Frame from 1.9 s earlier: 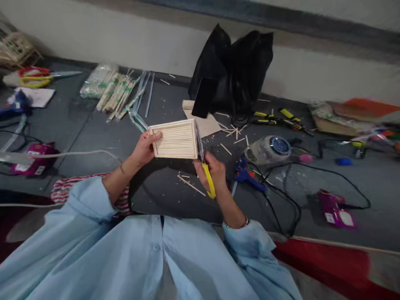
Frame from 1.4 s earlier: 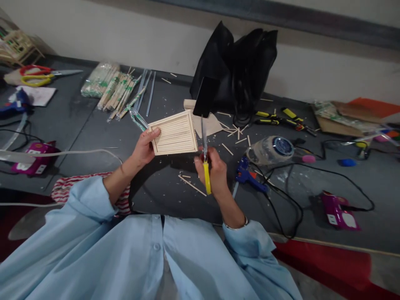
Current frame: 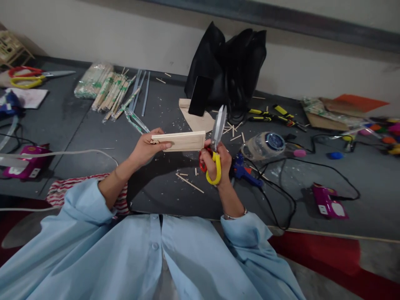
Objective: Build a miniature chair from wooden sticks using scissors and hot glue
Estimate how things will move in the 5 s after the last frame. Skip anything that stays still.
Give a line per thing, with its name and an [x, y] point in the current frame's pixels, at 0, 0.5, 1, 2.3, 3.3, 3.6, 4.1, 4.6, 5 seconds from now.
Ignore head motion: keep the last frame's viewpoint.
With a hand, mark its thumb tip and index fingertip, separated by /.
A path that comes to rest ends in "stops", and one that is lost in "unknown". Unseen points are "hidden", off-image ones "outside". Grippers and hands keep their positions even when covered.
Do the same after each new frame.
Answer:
wooden stick panel: [180, 142] [189, 148] [189, 151] [176, 145] [173, 144] [170, 143] [162, 164] [161, 167] [160, 168]
scissors with yellow and red handles: [215, 148] [225, 147] [226, 146] [214, 146] [198, 153] [201, 154] [191, 164] [186, 163] [185, 164]
left hand: [173, 144]/[167, 145] [172, 147]/[177, 140] [176, 146]/[177, 149] [169, 141]/[170, 139] [165, 133]/[165, 134] [157, 136]/[160, 135] [159, 150]/[166, 152] [168, 153]/[167, 156] [167, 156]/[168, 157]
right hand: [201, 148]/[204, 146] [211, 144]/[214, 137] [210, 146]/[214, 138] [205, 146]/[203, 143] [186, 159]/[187, 151] [192, 159]/[190, 146] [184, 167]/[180, 152] [186, 168]/[179, 156] [188, 168]/[179, 156]

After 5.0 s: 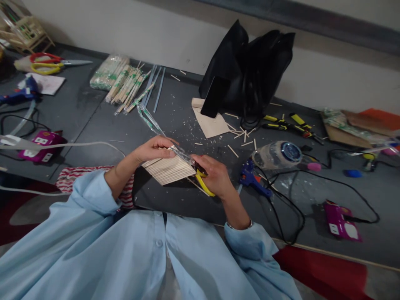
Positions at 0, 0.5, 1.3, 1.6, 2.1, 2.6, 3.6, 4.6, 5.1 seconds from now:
wooden stick panel: [169, 167] [168, 167] [169, 165] [168, 166] [173, 162] [182, 149] [185, 150] [186, 157] [183, 153]
scissors with yellow and red handles: [194, 166] [195, 166] [194, 166] [194, 167] [207, 151] [220, 149] stops
left hand: [177, 155]/[178, 157] [178, 156]/[176, 160] [174, 156]/[172, 161] [174, 157]/[170, 160] [179, 152]/[173, 156] [175, 128]/[175, 133] [171, 130]/[172, 132] [171, 144]/[172, 143] [172, 142]/[170, 140]
right hand: [195, 169]/[188, 157] [200, 168]/[190, 160] [196, 169]/[189, 158] [197, 170]/[188, 161] [208, 158]/[211, 145] [202, 153]/[200, 144] [186, 163]/[182, 158] [219, 152]/[220, 158] [195, 147]/[198, 147]

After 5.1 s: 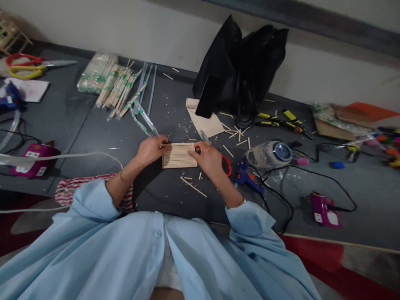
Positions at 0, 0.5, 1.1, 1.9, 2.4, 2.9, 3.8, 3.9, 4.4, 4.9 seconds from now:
wooden stick panel: [180, 156] [180, 156] [182, 158] [150, 119] [153, 119] [173, 140] [178, 147] [178, 148] [176, 143] [179, 149]
left hand: [168, 145]/[167, 143] [166, 146]/[168, 146] [175, 144]/[172, 140] [137, 114]/[141, 114] [140, 113]/[147, 115] [164, 132]/[164, 131] [171, 138]/[170, 139] [172, 140]/[172, 139] [167, 135]/[167, 136] [175, 139]/[174, 143]
right hand: [191, 149]/[194, 149] [193, 144]/[192, 146] [195, 142]/[191, 143] [170, 176]/[174, 153] [153, 176]/[157, 151] [191, 147]/[196, 133] [196, 140]/[192, 138] [194, 139]/[191, 140] [233, 152]/[227, 158] [220, 174]/[230, 188]

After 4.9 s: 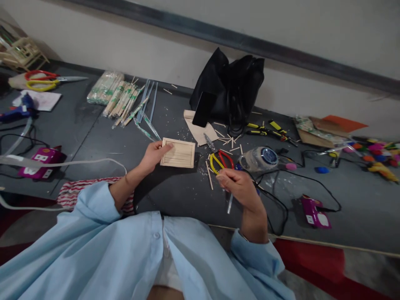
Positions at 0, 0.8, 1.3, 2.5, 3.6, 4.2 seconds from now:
wooden stick panel: [177, 153] [179, 167] stops
blue hot glue gun: [232, 197] [232, 197] [232, 197] [203, 158] [185, 164] [185, 164]
left hand: [174, 144]/[173, 148] [169, 156]/[168, 152] [166, 157]/[169, 158] [161, 138]/[161, 142] [146, 130]/[145, 127] [146, 130]/[145, 127]
right hand: [214, 174]/[224, 187] [285, 168]/[283, 171] [234, 149]/[231, 149] [197, 161]/[195, 165] [180, 165]/[183, 170] [179, 165]/[186, 171]

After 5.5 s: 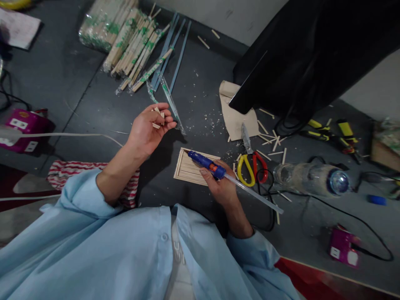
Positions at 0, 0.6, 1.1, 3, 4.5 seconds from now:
blue hot glue gun: [208, 165] [206, 165] [208, 166] [245, 170] [240, 181]
left hand: [166, 117]/[166, 106] [165, 119]/[165, 106] [166, 116]/[166, 105] [168, 120]/[169, 111] [173, 119]/[173, 115]
right hand: [200, 168]/[206, 175] [199, 168]/[206, 176] [200, 168]/[206, 175] [242, 179]/[231, 172] [237, 181]/[231, 192]

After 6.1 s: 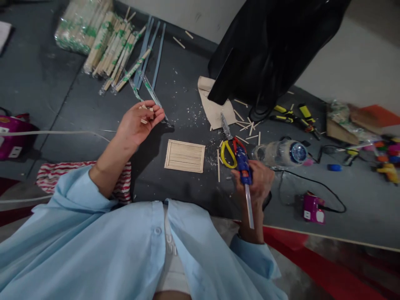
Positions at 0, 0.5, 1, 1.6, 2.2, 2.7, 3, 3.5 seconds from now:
blue hot glue gun: [243, 164] [236, 168] stops
bunch of short wooden pieces: [146, 114] [160, 122] [165, 133] [167, 138] [165, 135] [164, 129] [165, 130] [166, 134]
short wooden piece: hidden [169, 122] [177, 132] [185, 143] [184, 140] [174, 142] [177, 144] [180, 145]
left hand: [154, 111]/[152, 103] [160, 107]/[172, 108] [168, 117]/[181, 117] [180, 128]/[184, 129] [185, 134]/[179, 137] [182, 132]/[176, 135] [182, 133]/[183, 135] [182, 140]/[178, 141]
right hand: [235, 170]/[241, 163] [241, 177]/[241, 161] [174, 137]/[176, 135] [186, 140]/[188, 140] [185, 148]/[188, 140] [174, 140]/[178, 141] [177, 140]/[180, 146] [209, 150]/[209, 152]

